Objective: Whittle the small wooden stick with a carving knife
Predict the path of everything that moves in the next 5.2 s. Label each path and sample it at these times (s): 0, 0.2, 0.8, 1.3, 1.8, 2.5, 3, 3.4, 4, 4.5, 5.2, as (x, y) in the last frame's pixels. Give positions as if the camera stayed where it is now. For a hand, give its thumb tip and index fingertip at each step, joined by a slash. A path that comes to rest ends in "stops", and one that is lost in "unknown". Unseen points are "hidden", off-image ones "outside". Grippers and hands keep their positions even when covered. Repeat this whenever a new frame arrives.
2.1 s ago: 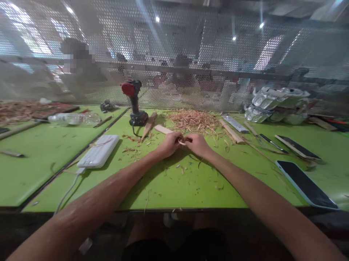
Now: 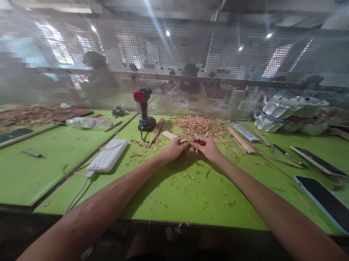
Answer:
left hand: (192, 143)/(188, 148) (192, 144)/(189, 149) (194, 145)/(190, 144) (188, 140)/(187, 140) (182, 136)/(183, 137) (190, 147)/(187, 150) (191, 143)/(191, 144) (194, 144)/(194, 139) (195, 147)/(194, 142) (190, 140)/(187, 142) (188, 139)/(185, 144)
right hand: (189, 143)/(191, 146) (189, 143)/(190, 145) (190, 141)/(194, 147) (192, 141)/(196, 147) (194, 137)/(196, 142) (193, 139)/(193, 139) (191, 139)/(197, 147) (190, 141)/(195, 147) (189, 139)/(197, 149) (191, 143)/(191, 142) (191, 142)/(188, 142)

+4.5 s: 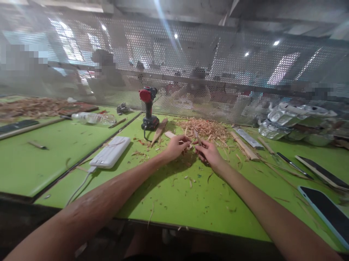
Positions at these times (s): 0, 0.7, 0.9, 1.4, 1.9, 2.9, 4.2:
small wooden stick: (188, 143) (189, 144) (190, 143) (189, 142) (189, 142) (192, 149) (190, 147)
carving knife: (200, 144) (199, 145) (199, 145) (201, 143) (205, 142) (207, 137) (203, 139)
left hand: (192, 142)/(190, 144) (191, 141)/(187, 146) (193, 140)/(188, 146) (192, 141)/(190, 144) (192, 142)/(192, 145) (195, 151)/(195, 151) (194, 149)/(193, 152)
right hand: (194, 145)/(194, 144) (193, 144)/(191, 144) (194, 144)/(191, 143) (195, 143)/(193, 141) (199, 140)/(196, 139) (197, 141)/(201, 144) (194, 141)/(200, 148)

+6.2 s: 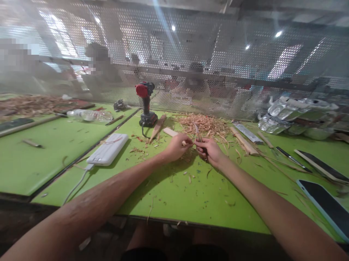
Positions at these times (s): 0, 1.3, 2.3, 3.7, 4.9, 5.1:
carving knife: (198, 135) (199, 137) (198, 142) (195, 145) stops
left hand: (192, 144)/(191, 146) (191, 139)/(191, 138) (190, 144)/(193, 140) (189, 145)/(194, 137) stops
right hand: (191, 141)/(197, 143) (194, 141)/(194, 139) (192, 144)/(191, 142) (191, 143)/(186, 144) (188, 144)/(183, 144) (188, 145)/(182, 143)

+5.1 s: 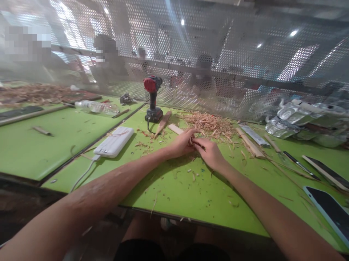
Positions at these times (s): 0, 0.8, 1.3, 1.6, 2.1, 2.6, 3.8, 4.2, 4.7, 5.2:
left hand: (193, 148)/(199, 134) (193, 147)/(197, 136) (194, 148)/(197, 142) (193, 147)/(197, 139) (195, 148)/(197, 132) (193, 151)/(198, 135) (192, 151)/(195, 143) (192, 149)/(193, 140) (192, 151)/(194, 142) (193, 151)/(196, 140)

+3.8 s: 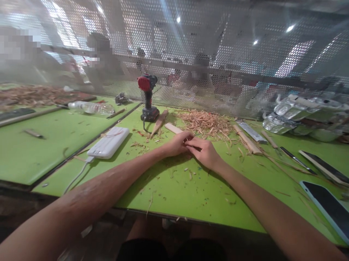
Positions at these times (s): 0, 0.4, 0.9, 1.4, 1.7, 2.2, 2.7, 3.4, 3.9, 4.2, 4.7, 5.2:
small wooden stick: (187, 142) (187, 140) (189, 141) (190, 140) stops
carving knife: (194, 147) (194, 145) (194, 146) (196, 146) (196, 146) (197, 143) (196, 144) (199, 140) (202, 137) stops
left hand: (189, 149)/(192, 141) (189, 147)/(190, 138) (189, 149)/(191, 140) (190, 149)/(193, 138) (190, 149)/(194, 139) (189, 147)/(193, 135) (190, 146)/(193, 140) (194, 144)/(200, 132) (194, 139)/(198, 132) (194, 138)/(198, 132) stops
right hand: (188, 146)/(180, 144) (188, 145)/(181, 140) (186, 144)/(181, 144) (187, 145)/(183, 146) (188, 145)/(185, 147) (189, 142)/(187, 145) (189, 144)/(186, 145) (192, 138)/(190, 139) (194, 134)/(195, 137) (194, 136)/(195, 137) (194, 135)/(195, 137) (194, 138)/(195, 137)

